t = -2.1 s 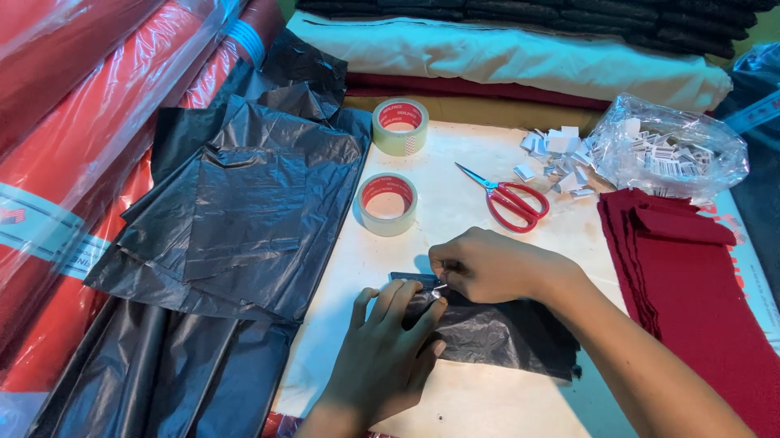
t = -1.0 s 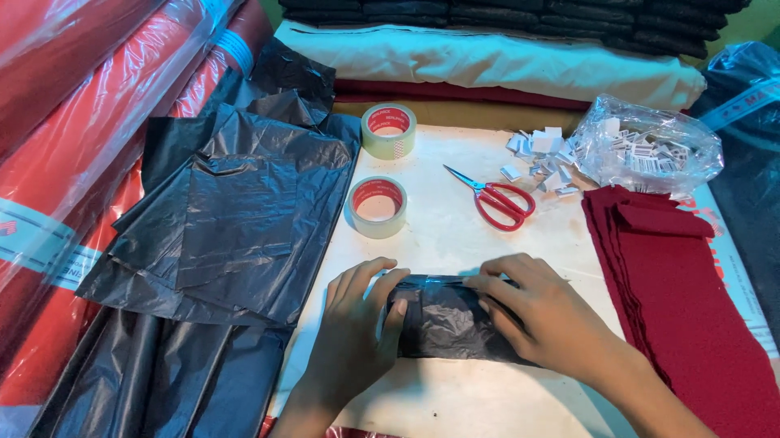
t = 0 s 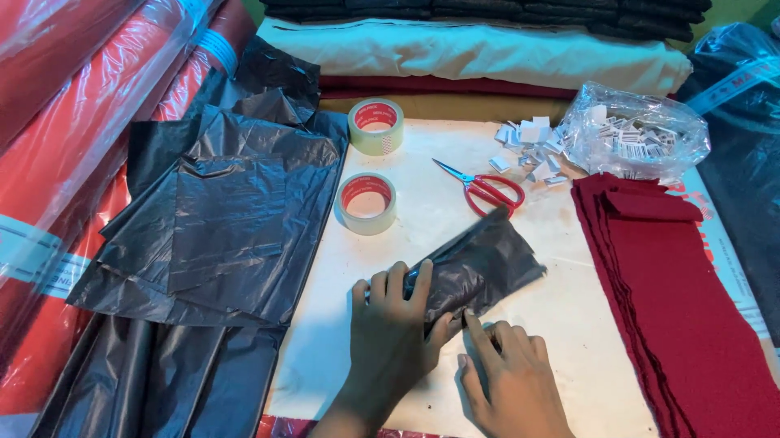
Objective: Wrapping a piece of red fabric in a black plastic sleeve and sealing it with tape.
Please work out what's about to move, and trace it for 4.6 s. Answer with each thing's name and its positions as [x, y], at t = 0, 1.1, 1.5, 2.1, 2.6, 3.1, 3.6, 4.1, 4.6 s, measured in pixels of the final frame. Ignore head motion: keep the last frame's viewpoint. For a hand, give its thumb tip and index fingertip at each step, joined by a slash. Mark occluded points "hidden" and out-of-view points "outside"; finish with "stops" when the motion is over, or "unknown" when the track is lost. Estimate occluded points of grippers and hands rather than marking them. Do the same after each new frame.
black plastic package: [461, 277] [437, 300] [451, 296] [442, 303] [444, 305] [444, 300] stops
left hand: [448, 320]/[425, 263] [495, 340]/[471, 295] [456, 265]/[449, 248] [451, 264]/[446, 262] [458, 270]/[454, 267] [461, 265]/[456, 264] [455, 267]/[451, 268] [442, 266]/[444, 267] [424, 268]/[424, 268]
right hand: [458, 360]/[464, 312] [536, 326]/[538, 329] [511, 241]/[505, 237] [515, 255]/[509, 244] [513, 262]/[503, 245] [509, 272]/[497, 264] [512, 273]/[501, 267] [515, 277]/[506, 271] [518, 277]/[508, 273]

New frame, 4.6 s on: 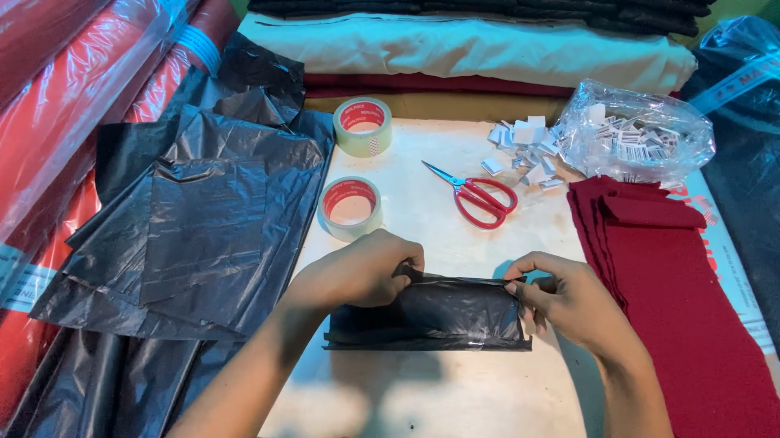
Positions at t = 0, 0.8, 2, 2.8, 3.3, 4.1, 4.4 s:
left hand: [414, 282]/[414, 280] [399, 280]/[405, 276] [460, 352]/[452, 296] [456, 357]/[450, 300] [442, 326]/[434, 323] [412, 278]/[416, 282] [411, 282]/[417, 286]
right hand: [514, 291]/[503, 286] [522, 289]/[508, 283] [522, 301]/[501, 291] [481, 306]/[475, 299] [474, 312]/[462, 299] [464, 298]/[461, 289] [463, 300]/[451, 286]

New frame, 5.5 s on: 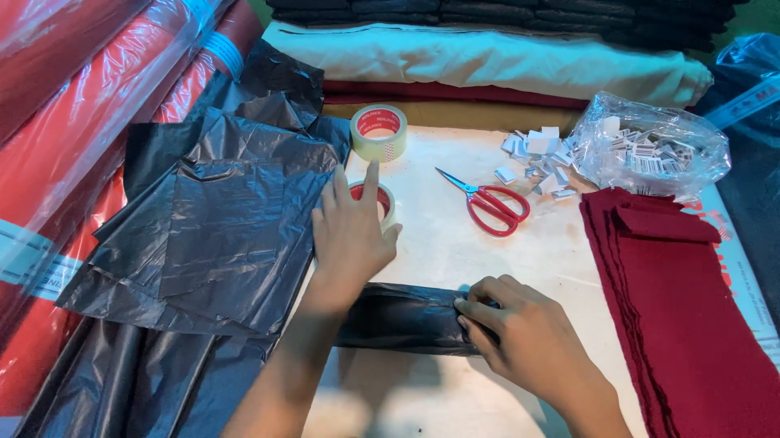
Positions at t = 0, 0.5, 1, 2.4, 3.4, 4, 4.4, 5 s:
black plastic package: [422, 319] [428, 318] [436, 320] [436, 313] stops
clear tape roll with red core: [367, 211] [464, 257] [457, 265] [458, 218] [482, 226] [458, 228] [436, 226] [422, 230]
red-handled scissors: [484, 201] [484, 201] [484, 201] [484, 201] [484, 201] [488, 199] [483, 219] [519, 223]
left hand: [400, 227]/[373, 162] [477, 295]/[438, 203] [467, 295]/[440, 214] [467, 219]/[456, 176] [494, 226]/[497, 168] [471, 230]/[479, 175] [451, 229]/[455, 171] [427, 225]/[441, 178]
right hand: [466, 323]/[460, 306] [475, 331]/[471, 319] [509, 289]/[511, 274] [511, 223]/[523, 203] [501, 169]/[499, 174] [498, 216]/[496, 177] [485, 233]/[487, 210] [514, 252]/[495, 206]

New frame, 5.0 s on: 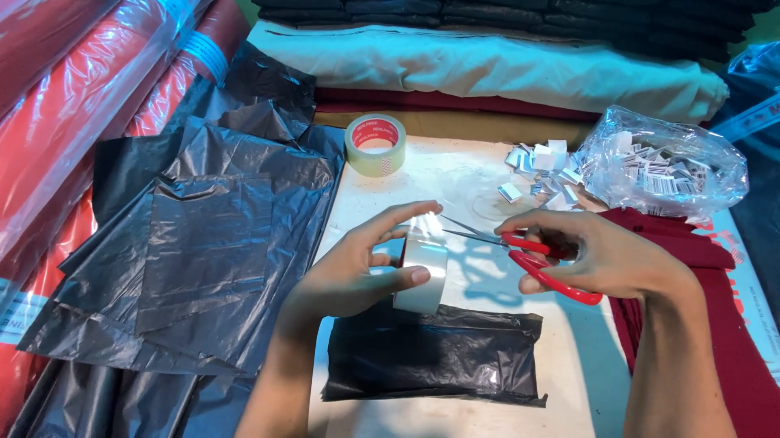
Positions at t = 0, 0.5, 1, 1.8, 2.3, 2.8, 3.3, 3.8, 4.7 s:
black plastic package: [431, 354] [431, 354] [431, 354] [431, 354] [431, 354] [440, 358] [444, 358] [441, 358] [441, 368]
clear tape roll with red core: [420, 273] [431, 293] [431, 296] [384, 233] [380, 234] [379, 247] stops
red-handled scissors: [524, 253] [528, 263] [528, 265] [506, 221] [509, 223] [513, 229] stops
left hand: [426, 272]/[440, 208] [441, 302]/[464, 233] [441, 304]/[463, 229] [401, 254]/[411, 207] [404, 261]/[409, 222] [448, 313]/[473, 290] [437, 317]/[434, 317] [437, 320]/[433, 323] [463, 405]/[485, 340]
right hand: [520, 287]/[497, 231] [524, 289]/[498, 248] [529, 288]/[503, 250] [516, 239]/[510, 209] [534, 235]/[521, 210] [478, 321]/[472, 315] [476, 333]/[476, 326] [481, 343]/[480, 335] [493, 363]/[484, 348]

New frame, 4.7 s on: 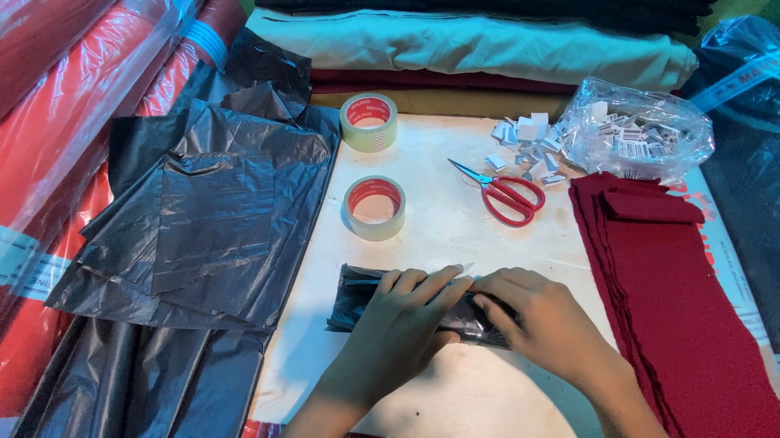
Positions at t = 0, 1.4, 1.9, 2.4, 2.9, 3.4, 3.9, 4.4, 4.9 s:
black plastic package: [431, 307] [429, 308] [428, 310] [429, 310] [429, 310] [431, 314] [427, 311] [445, 290] [468, 300]
left hand: [452, 341]/[470, 279] [456, 339]/[450, 297] [453, 342]/[453, 292] [450, 346]/[457, 300] [452, 342]/[456, 303] [453, 344]/[461, 307] [420, 370]/[420, 339] [431, 332]/[414, 322] [443, 264]/[453, 255]
right hand: [478, 302]/[471, 292] [492, 277]/[494, 287] [485, 275]/[470, 285] [473, 290]/[458, 283] [468, 292]/[478, 281] [478, 316]/[464, 291] [494, 310]/[481, 293] [485, 351]/[491, 325] [497, 271]/[481, 265]

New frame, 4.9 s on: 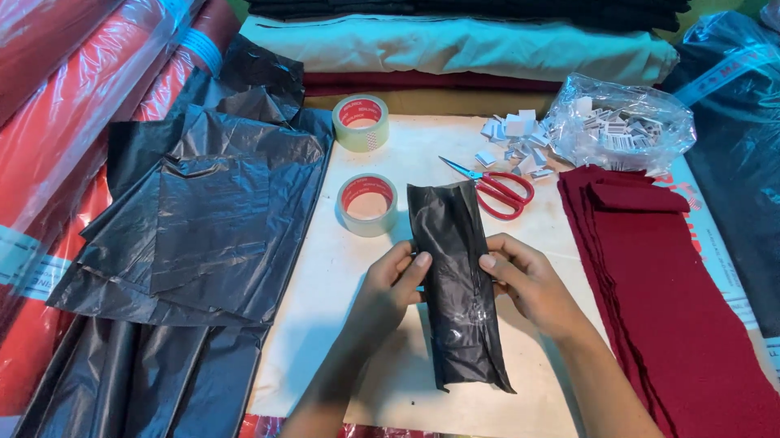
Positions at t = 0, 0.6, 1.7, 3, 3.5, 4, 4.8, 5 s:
black plastic package: [456, 287] [470, 301] [465, 308] [464, 303] [465, 302] [464, 316] stops
left hand: [431, 253]/[441, 245] [460, 245]/[462, 250] [433, 249]/[422, 237] [445, 255]/[427, 225] [449, 257]/[448, 254] [437, 257]/[426, 233] [438, 263]/[440, 257] [444, 254]/[444, 250]
right hand: [484, 260]/[470, 255] [479, 256]/[481, 261] [478, 263]/[483, 261] [499, 253]/[480, 240] [492, 251]/[491, 246] [480, 260]/[483, 258] [491, 274]/[489, 265] [495, 277]/[485, 259]

